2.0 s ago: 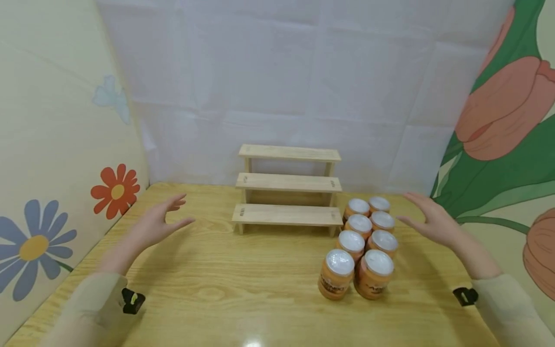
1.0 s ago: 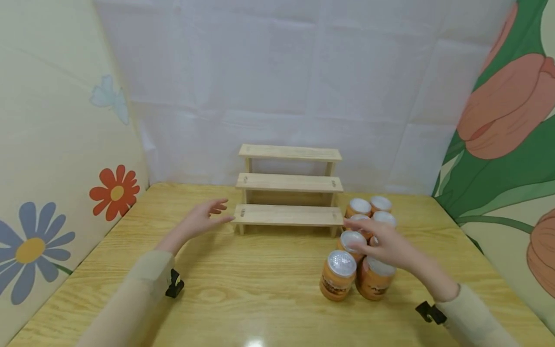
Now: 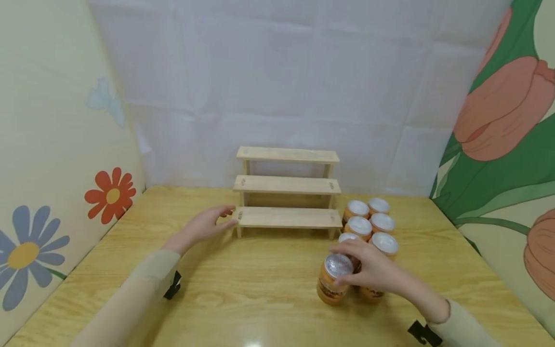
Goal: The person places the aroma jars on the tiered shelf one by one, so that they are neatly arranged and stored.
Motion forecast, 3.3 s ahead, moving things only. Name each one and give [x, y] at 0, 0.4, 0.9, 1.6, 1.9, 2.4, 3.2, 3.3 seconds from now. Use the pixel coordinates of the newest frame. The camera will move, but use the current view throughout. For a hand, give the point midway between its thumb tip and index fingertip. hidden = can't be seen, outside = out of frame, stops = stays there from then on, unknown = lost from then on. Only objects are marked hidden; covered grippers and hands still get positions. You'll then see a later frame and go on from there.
orange aroma jar with white lid: [335, 280] [328, 278] [327, 279] [325, 276] [330, 254] [330, 212] [312, 162] [307, 157]
right hand: [312, 263] [308, 263] [306, 264] [305, 265] [312, 241] [313, 196] [295, 148] [292, 143]

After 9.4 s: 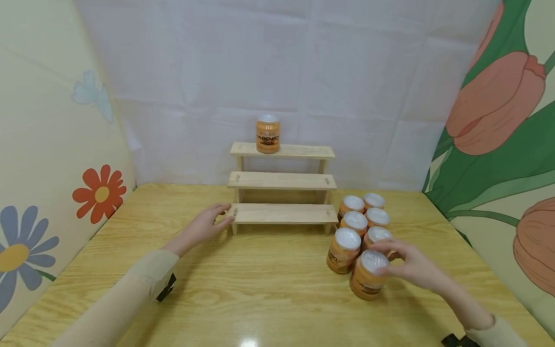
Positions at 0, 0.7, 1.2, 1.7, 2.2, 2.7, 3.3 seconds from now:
orange aroma jar with white lid: [369, 275] [367, 275] [370, 269] [374, 240] [359, 197] [335, 163] [315, 145]
right hand: [351, 256] [349, 262] [354, 251] [357, 223] [344, 182] [319, 148] [299, 129]

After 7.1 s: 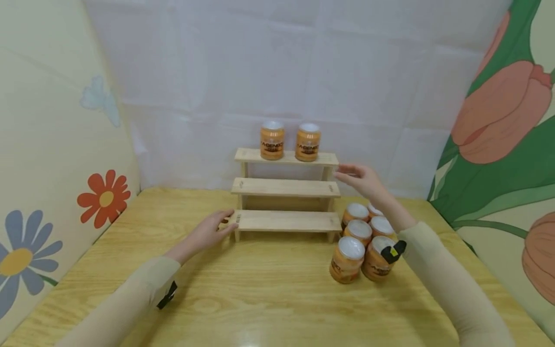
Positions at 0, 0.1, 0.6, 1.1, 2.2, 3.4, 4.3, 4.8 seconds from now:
orange aroma jar with white lid: [347, 260] [347, 260] [347, 260] [347, 260] [342, 261] [338, 263] [336, 250] [330, 221]
right hand: [318, 170] [320, 174] [330, 206] [329, 228] [319, 242] [319, 251] [320, 238] [315, 206]

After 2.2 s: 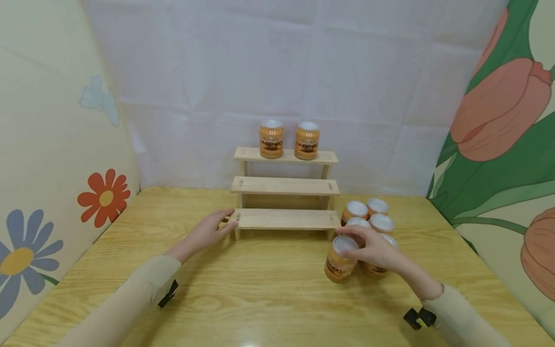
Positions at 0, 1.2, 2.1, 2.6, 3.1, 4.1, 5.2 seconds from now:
orange aroma jar with white lid: [342, 258] [338, 261] [336, 247] [329, 218] [311, 194] [273, 171] [258, 172]
right hand: [319, 240] [319, 249] [320, 236] [315, 204] [296, 179] [258, 157] [244, 159]

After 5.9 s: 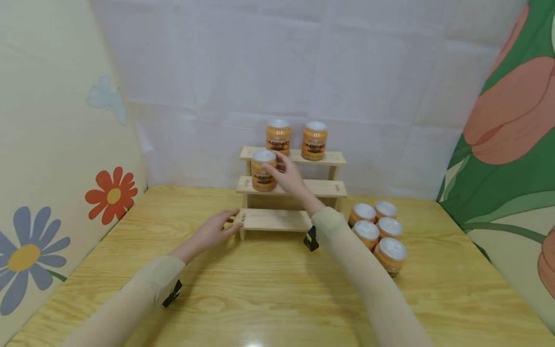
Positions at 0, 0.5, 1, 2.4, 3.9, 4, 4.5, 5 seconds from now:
right hand: [250, 158] [256, 161] [271, 169] [355, 217] [368, 246] stops

